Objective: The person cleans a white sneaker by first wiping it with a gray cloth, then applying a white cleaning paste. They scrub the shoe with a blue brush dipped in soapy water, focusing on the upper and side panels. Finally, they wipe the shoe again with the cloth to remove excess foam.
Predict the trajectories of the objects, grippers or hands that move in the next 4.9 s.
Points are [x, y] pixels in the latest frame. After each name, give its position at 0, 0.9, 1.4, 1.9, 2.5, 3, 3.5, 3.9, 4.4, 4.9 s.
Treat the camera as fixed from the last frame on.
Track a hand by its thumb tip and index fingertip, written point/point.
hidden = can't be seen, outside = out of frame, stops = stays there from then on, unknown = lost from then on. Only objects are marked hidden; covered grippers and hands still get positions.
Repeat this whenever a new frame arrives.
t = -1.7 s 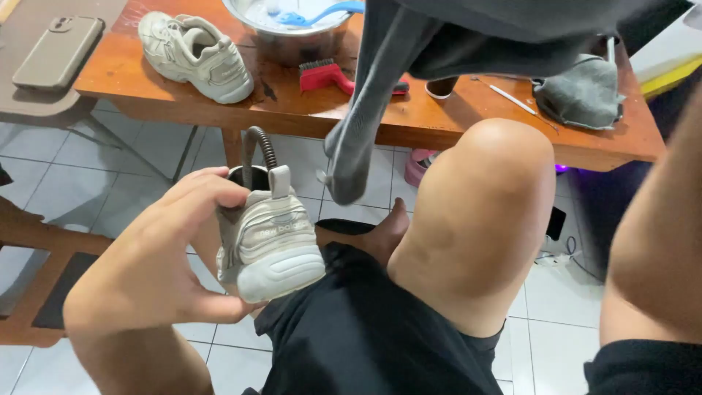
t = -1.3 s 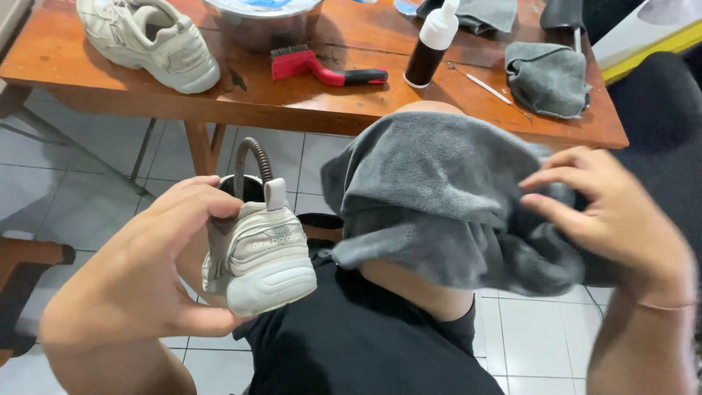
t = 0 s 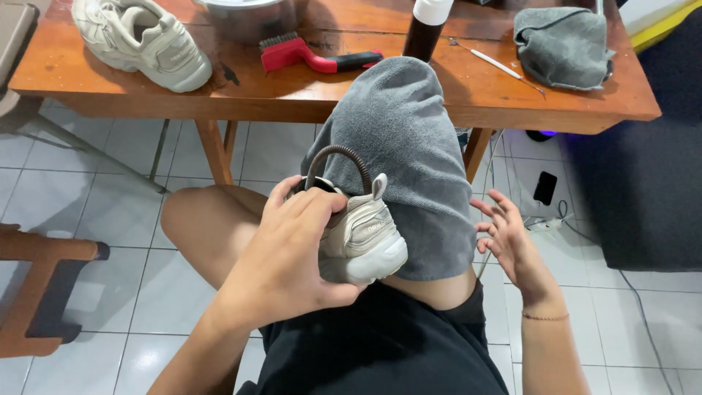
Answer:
white sneaker with spring shoe tree: [353, 239] [357, 248] [368, 240] [356, 237] [373, 240] [386, 261] [406, 265] [333, 207] [309, 202] [287, 211]
large gray towel: [400, 159] [411, 138] [408, 139] [416, 165] [394, 135] stops
black bottle with white pump: [426, 24] [426, 24] [426, 24] [426, 24] [426, 24] [426, 24] [426, 24] [426, 24] [422, 15] [509, 11]
left hand: [358, 292]/[344, 212] [391, 281]/[406, 224] [382, 287]/[398, 221] [359, 296]/[362, 209] [387, 293]/[362, 207] [386, 282]/[360, 209] [364, 328]/[410, 246] [306, 229]/[323, 201] [296, 237]/[274, 161] [274, 266]/[278, 204]
right hand: [505, 228]/[485, 195] [437, 228]/[437, 220] [444, 206]/[445, 205] [537, 223]/[541, 198] [395, 320]/[420, 231] [401, 288]/[436, 212] [437, 292]/[459, 191] [477, 87]/[487, 21] [411, 16]/outside outside

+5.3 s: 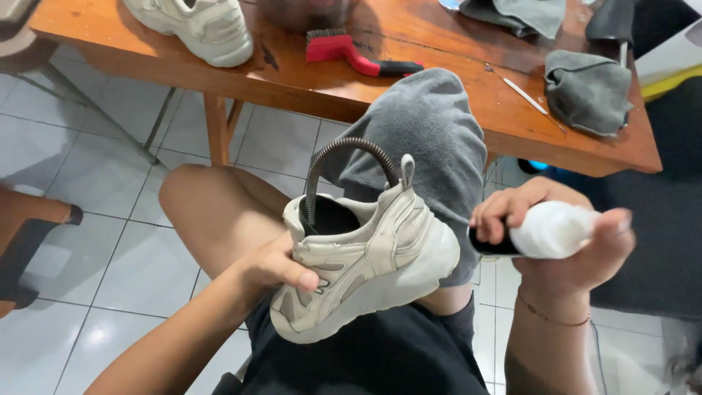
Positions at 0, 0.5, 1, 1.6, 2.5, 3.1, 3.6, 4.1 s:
white sneaker with spring shoe tree: [364, 261] [390, 284] [400, 283] [407, 284] [373, 262] [328, 231] [332, 225] [334, 226]
black bottle with white pump: [532, 233] [511, 255] [549, 228] [514, 267] [510, 63] [519, 52] stops
left hand: [314, 286]/[356, 244] [355, 300]/[384, 259] [377, 297]/[394, 254] [395, 306]/[414, 258] [328, 267]/[365, 233] [287, 235]/[323, 200] [294, 241]/[320, 201] [297, 239]/[324, 200]
right hand: [627, 219]/[512, 223] [534, 265]/[504, 229] [618, 228]/[557, 203] [497, 280]/[508, 241] [492, 38]/[518, 40] outside outside outside

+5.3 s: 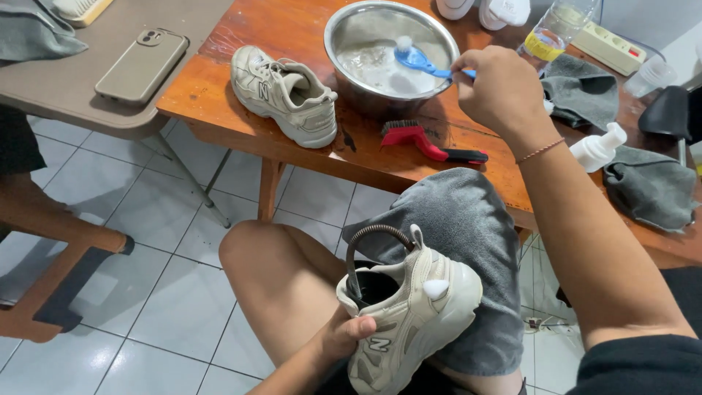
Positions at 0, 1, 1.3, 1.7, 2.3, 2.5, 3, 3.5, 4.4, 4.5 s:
white sneaker with spring shoe tree: [408, 313] [349, 334] [326, 329] [330, 329] [365, 299] [355, 299] [357, 305] [365, 315] [387, 326] [385, 328]
blue brush with white bristles: [448, 74] [446, 57] [452, 66] [468, 47] [446, 84] [451, 65] [455, 64] [466, 68] [460, 84] [481, 69]
left hand: [374, 323]/[394, 283] [313, 330]/[338, 310] [272, 322]/[313, 298] [306, 329]/[328, 294] [344, 298]/[370, 276] [321, 286]/[358, 269] [324, 287]/[362, 271] [313, 301]/[371, 279] [347, 331]/[382, 292] [351, 328]/[383, 290]
right hand: [460, 70]/[455, 67] [455, 50]/[451, 51] [460, 66]/[455, 68] [478, 55]/[468, 44] [458, 88]/[453, 83] [465, 73]/[460, 66] [469, 72]/[463, 65] [474, 71]/[472, 68] [468, 88]/[466, 87] [483, 71]/[477, 67]

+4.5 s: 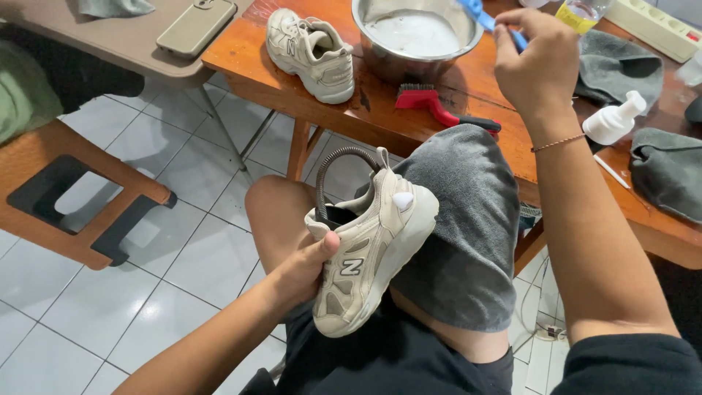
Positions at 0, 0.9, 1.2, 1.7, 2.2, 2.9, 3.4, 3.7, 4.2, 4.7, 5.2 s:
white sneaker with spring shoe tree: [371, 250] [437, 315] [445, 322] [454, 320] [460, 327] [471, 332] [473, 333] [478, 332] [491, 323] [479, 323] [477, 319]
blue brush with white bristles: [499, 26] [578, 337] [594, 317] [588, 307] [614, 321] [652, 318] [639, 302] [655, 320] [641, 328] [619, 315] [613, 298]
left hand: [337, 237]/[376, 224] [419, 305]/[442, 280] [436, 319]/[453, 282] [453, 313]/[466, 282] [466, 324]/[473, 290] [480, 339]/[477, 295] [478, 334]/[479, 292] [481, 341]/[479, 293] [481, 339]/[482, 282] [466, 310]/[477, 275] [458, 299]/[473, 278]
right hand: [501, 27]/[496, 24] [538, 330]/[562, 328] [563, 311]/[578, 310] [556, 302]/[570, 301] [568, 309]/[594, 320] [602, 299]/[622, 309] [606, 287]/[611, 293] [613, 297]/[635, 305] [620, 310]/[618, 313] [584, 296]/[602, 304] [572, 284]/[596, 289]

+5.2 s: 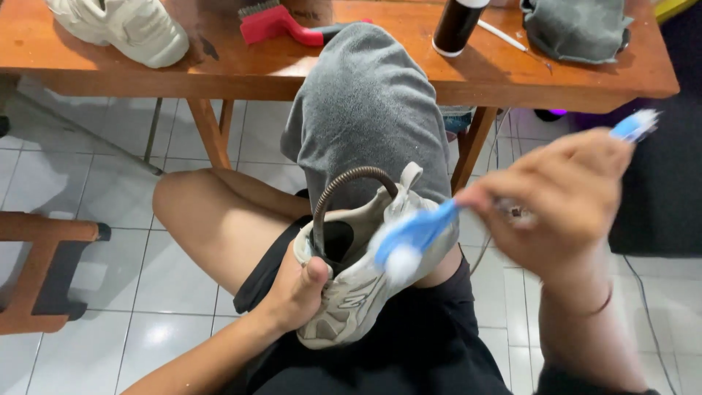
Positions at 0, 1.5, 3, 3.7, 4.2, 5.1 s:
white sneaker with spring shoe tree: [365, 269] [370, 257] [362, 250] [358, 261] [358, 264] [373, 267]
blue brush with white bristles: [494, 195] [489, 230] [442, 230] [464, 194] [463, 202] [538, 162]
left hand: [318, 265]/[367, 221] [306, 222]/[333, 253] [313, 215]/[355, 245] [301, 231]/[364, 209] [304, 242]/[367, 214] [330, 254]/[375, 215]
right hand: [450, 195]/[479, 190] [406, 258]/[442, 253] [387, 249]/[418, 237] [443, 188]/[454, 190] [440, 208]/[454, 195] [493, 143]/[520, 147]

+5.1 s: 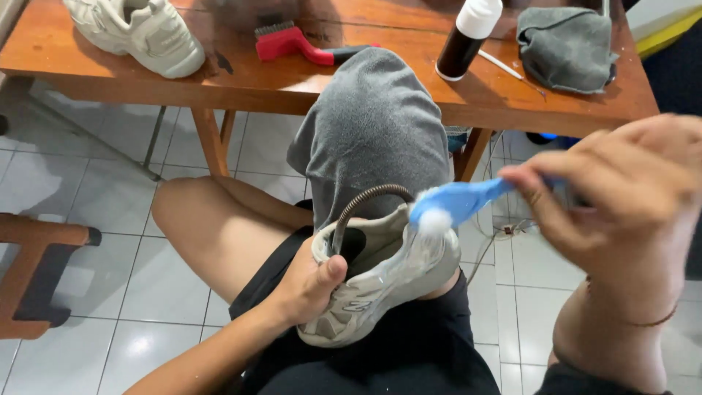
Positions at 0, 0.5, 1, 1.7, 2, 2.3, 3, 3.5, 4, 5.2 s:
blue brush with white bristles: [537, 181] [543, 192] [494, 200] [493, 204] [519, 195] [511, 192] [495, 221] [505, 231] [506, 214] [490, 220]
left hand: [340, 262]/[379, 227] [347, 267]/[379, 230] [323, 248]/[369, 239] [322, 242]/[373, 226] [329, 253]/[372, 224] [331, 256]/[346, 268] [330, 252]/[371, 221] [331, 263]/[362, 251] [326, 251]/[315, 285] [319, 240]/[373, 226]
right hand: [496, 162]/[520, 167] [502, 171]/[538, 180] [464, 194]/[476, 196] [467, 196]/[478, 199] [497, 188]/[512, 178] [477, 181]/[504, 184] [454, 222]/[473, 220] [459, 225]/[486, 221] [466, 218]/[493, 214] [452, 230]/[477, 224]

